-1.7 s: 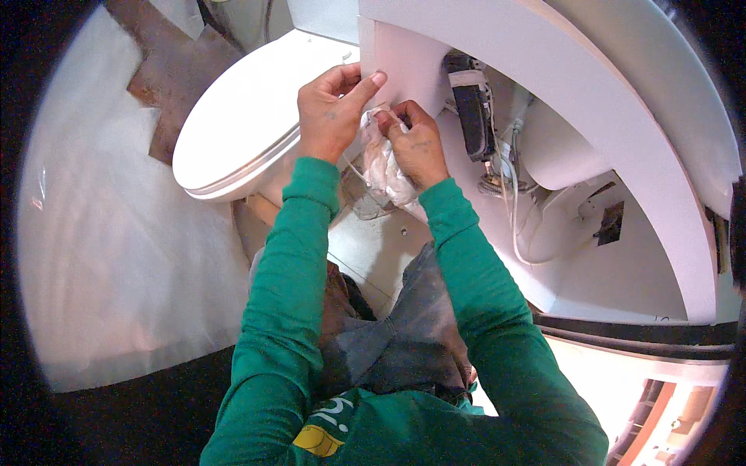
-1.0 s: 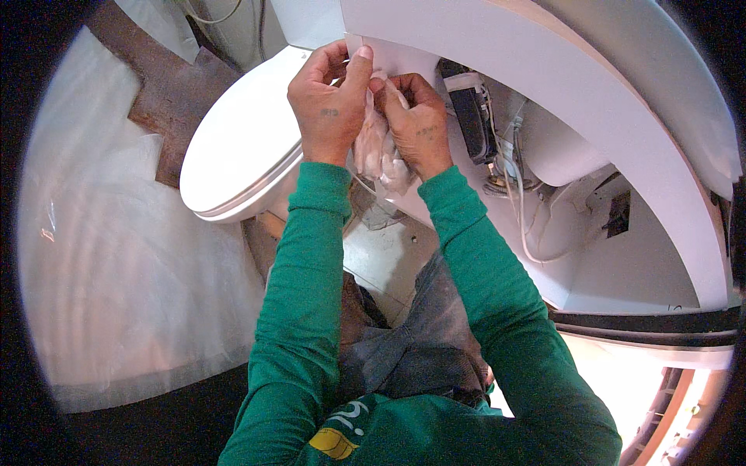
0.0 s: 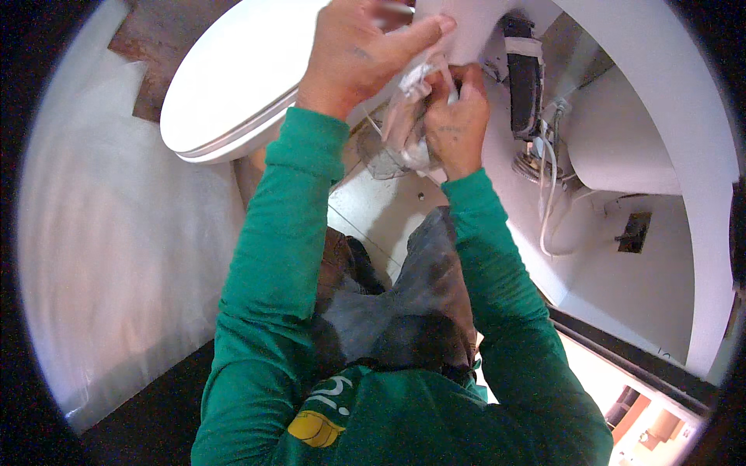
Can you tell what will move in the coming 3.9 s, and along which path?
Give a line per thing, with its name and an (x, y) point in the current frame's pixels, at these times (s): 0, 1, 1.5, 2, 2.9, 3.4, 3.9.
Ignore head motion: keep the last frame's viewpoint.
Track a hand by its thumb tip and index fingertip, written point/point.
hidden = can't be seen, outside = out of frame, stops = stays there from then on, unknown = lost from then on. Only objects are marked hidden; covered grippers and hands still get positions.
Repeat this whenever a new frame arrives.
crumpled white rag: (410, 116) (436, 74) (416, 146) (393, 171) (387, 176) (357, 181) (499, 235)
left hand: (451, 16)/(431, 3) (366, 17)/(440, 42) (366, 27)/(438, 42) (370, 15)/(442, 34) (399, 47)/(424, 33) (358, 63)/(382, 46) (374, 128)/(361, 115)
right hand: (434, 70)/(444, 76) (455, 11)/(479, 25) (431, 113)/(440, 114) (406, 152)/(415, 148) (390, 174)/(399, 158) (355, 171)/(363, 164) (504, 198)/(497, 209)

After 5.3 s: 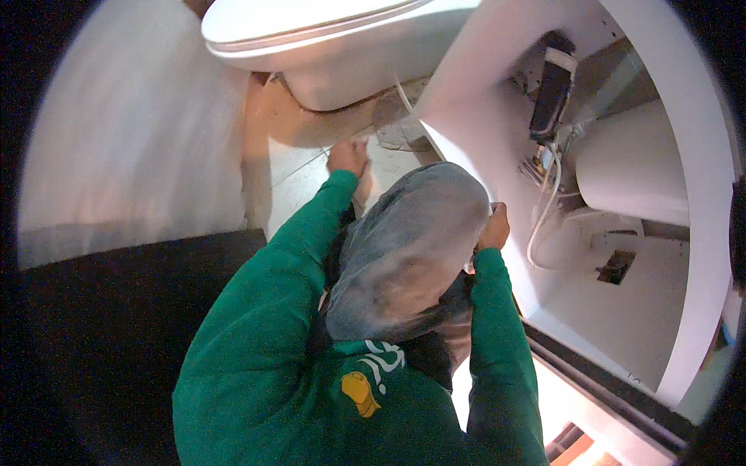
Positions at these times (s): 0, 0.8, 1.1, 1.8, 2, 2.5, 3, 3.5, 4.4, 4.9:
crumpled white rag: hidden hidden hidden hidden hidden hidden (476, 221) (455, 226) (387, 120) (403, 93)
left hand: (366, 142)/(356, 147) (430, 124)/(421, 114) (402, 140)/(400, 132) (446, 110)/(437, 93) (466, 90)/(454, 62) (506, 46)/(490, 18) (437, 100)/(426, 84) (448, 79)/(435, 67) (451, 46)/(440, 47) (453, 42)/(451, 48)
right hand: (478, 197)/(490, 207) (490, 210)/(492, 212) (489, 214)/(493, 216) (492, 220)/(494, 223) (488, 221)/(496, 220) (483, 218)/(495, 219) (477, 204)/(488, 215) (476, 200)/(489, 208) (431, 99)/(423, 109) (451, 65)/(456, 78)

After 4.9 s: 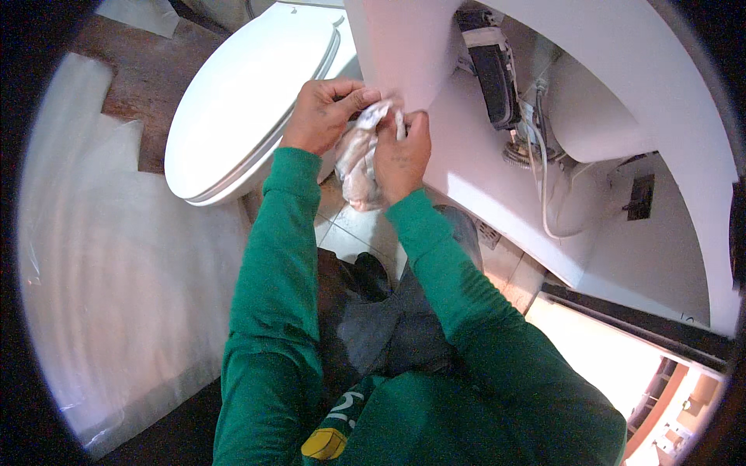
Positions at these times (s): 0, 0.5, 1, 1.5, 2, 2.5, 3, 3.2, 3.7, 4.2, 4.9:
crumpled white rag: (361, 158) (391, 188) (371, 171) (375, 178) (383, 184) (381, 162) (361, 85) (369, 104) (372, 122) (374, 125) (392, 165)
left hand: (372, 93)/(375, 96) (382, 89)/(380, 92) (382, 89)/(378, 95) (382, 91)/(379, 94) (382, 91)/(377, 90) (378, 93)/(379, 90) (365, 53)/(365, 45) (364, 54)/(366, 47) (363, 52)/(365, 48) stops
right hand: (387, 108)/(400, 115) (400, 148)/(402, 152) (392, 127)/(396, 138) (394, 134)/(401, 141) (398, 149)/(397, 151) (399, 109)/(397, 112) (375, 34)/(382, 17) (388, 58)/(392, 44) (389, 86)/(388, 72) (388, 87)/(390, 72) (403, 134)/(404, 123)

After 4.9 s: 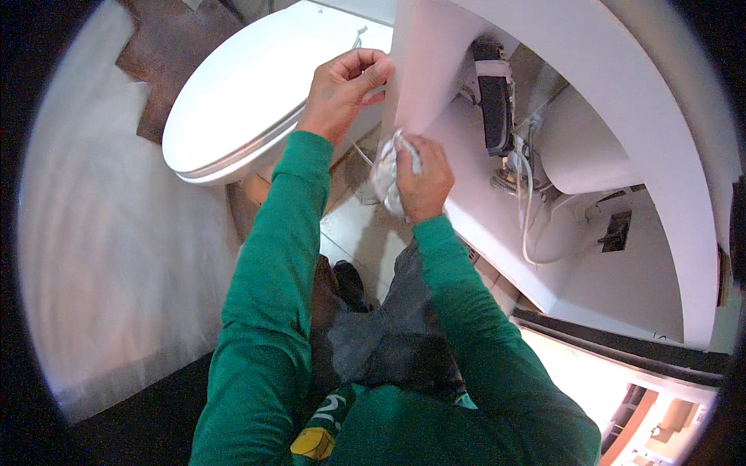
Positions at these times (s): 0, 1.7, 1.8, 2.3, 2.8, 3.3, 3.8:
crumpled white rag: (389, 175) (374, 194) (370, 181) (372, 184) (372, 179) (369, 203) (371, 199)
right hand: (405, 147)/(407, 137) (387, 166)/(392, 159) (392, 154)/(397, 147) (388, 158)/(393, 151) (393, 147)/(397, 140) (383, 173)/(390, 169) (389, 165)/(396, 161)

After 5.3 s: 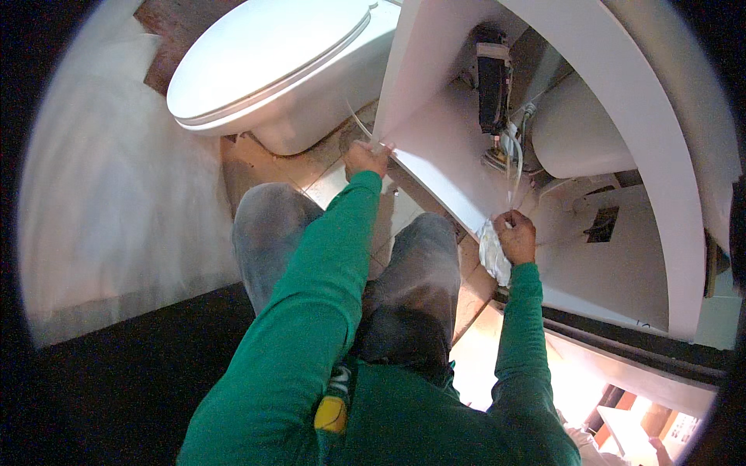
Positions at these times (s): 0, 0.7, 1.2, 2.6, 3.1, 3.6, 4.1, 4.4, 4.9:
crumpled white rag: (493, 252) (470, 250) (499, 209) (397, 117) (406, 63) (420, 18) (398, 83) (417, 33) (407, 41)
left hand: (385, 146)/(366, 149) (375, 151)/(368, 154) (523, 252)/(512, 180) (372, 97)/(374, 99) (414, 66)/(401, 36) (420, 25)/outside (403, 88)/(391, 61) (419, 36)/(410, 4) outside/(388, 3)
right hand: (496, 216)/(502, 219) (476, 220)/(481, 222) (528, 181)/(501, 176) (722, 256)/(720, 253) (714, 248)/(713, 252) (716, 261)/(716, 262) (713, 252)/(713, 255) (716, 255)/(714, 257) (713, 247)/(714, 249)

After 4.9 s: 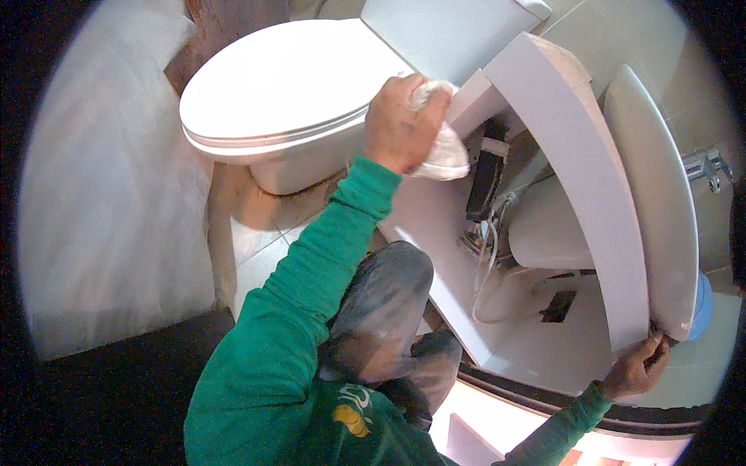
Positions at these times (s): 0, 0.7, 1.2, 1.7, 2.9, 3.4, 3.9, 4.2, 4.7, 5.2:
crumpled white rag: (439, 134) (418, 117) (408, 113) (412, 116) hidden hidden hidden hidden (337, 213) (462, 118)
left hand: (450, 87)/(433, 89) (483, 76)/(483, 71) (473, 75)/(473, 74) (482, 73)/(479, 71) unknown
right hand: (659, 335)/(660, 336) (660, 336)/(660, 338) (662, 343)/(661, 342) (656, 349)/(656, 349) (633, 335)/(637, 341) (644, 321)/(650, 333) (636, 308)/(643, 316) (637, 298)/(643, 302) (663, 336)/(667, 337) (669, 339)/(672, 335)

